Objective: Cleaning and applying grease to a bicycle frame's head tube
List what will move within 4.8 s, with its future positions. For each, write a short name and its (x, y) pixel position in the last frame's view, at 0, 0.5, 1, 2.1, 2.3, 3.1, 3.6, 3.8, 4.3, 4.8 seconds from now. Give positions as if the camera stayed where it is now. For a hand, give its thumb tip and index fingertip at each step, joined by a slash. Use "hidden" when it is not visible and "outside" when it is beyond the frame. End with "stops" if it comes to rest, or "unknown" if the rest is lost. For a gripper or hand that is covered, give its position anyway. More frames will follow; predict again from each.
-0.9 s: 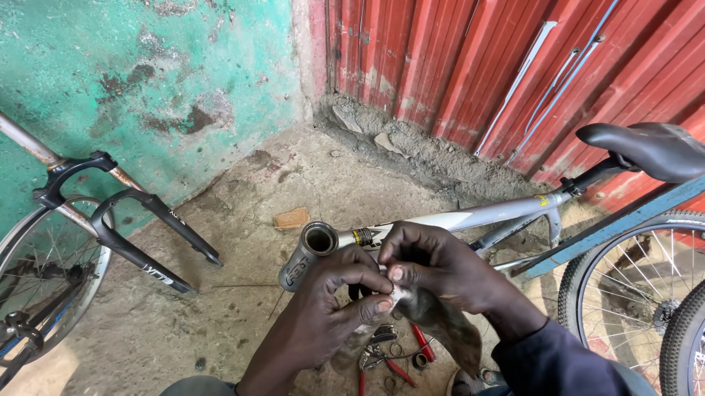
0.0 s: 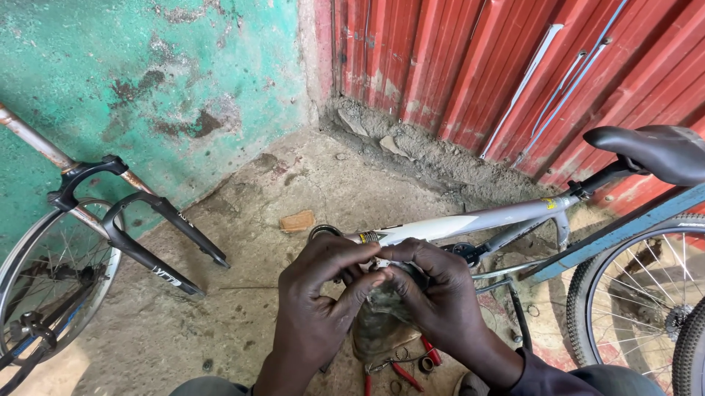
dirty grey-brown rag: (383, 319) (371, 311) (374, 325) (370, 327) (381, 341) (399, 343) (388, 339) (417, 336) (419, 294) (344, 330)
left hand: (385, 274)/(379, 244) (372, 265)/(374, 254) (370, 266)/(370, 260) (366, 267)/(366, 264) (375, 272)/(377, 266) (356, 259)/(361, 246) (371, 268)/(373, 263) (356, 256)/(340, 248) (349, 262)/(334, 239) (331, 263)/(327, 244)
right hand: (386, 269)/(374, 256) (388, 273)/(381, 266) (380, 278)/(384, 281) (372, 281)/(380, 276) (383, 279)/(388, 278) (375, 294)/(373, 267) (383, 268)/(383, 266) (379, 258)/(379, 256) (363, 234)/(332, 246) (340, 249)/(324, 252)

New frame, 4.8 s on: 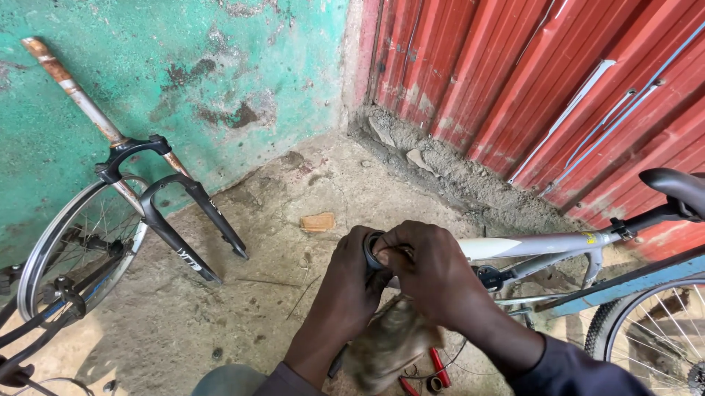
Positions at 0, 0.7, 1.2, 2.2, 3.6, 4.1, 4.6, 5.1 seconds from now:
dirty grey-brown rag: (391, 339) (404, 326) (403, 310) (407, 323) (422, 323) (422, 315) (429, 321) (427, 367)
left hand: (378, 270)/(377, 250) (390, 271)/(377, 244) (392, 266)/(379, 246) (395, 267)/(381, 239) (399, 272)/(393, 270) (398, 280)/(394, 275) (427, 293)/(420, 310) (419, 345)/(414, 342)
right hand: (393, 258)/(377, 258) (369, 251)/(371, 250) (367, 242)/(374, 239) (402, 243)/(408, 244) (414, 278)/(412, 280) (415, 281)/(412, 291) (461, 314)/(470, 329) (442, 387)/(446, 387)

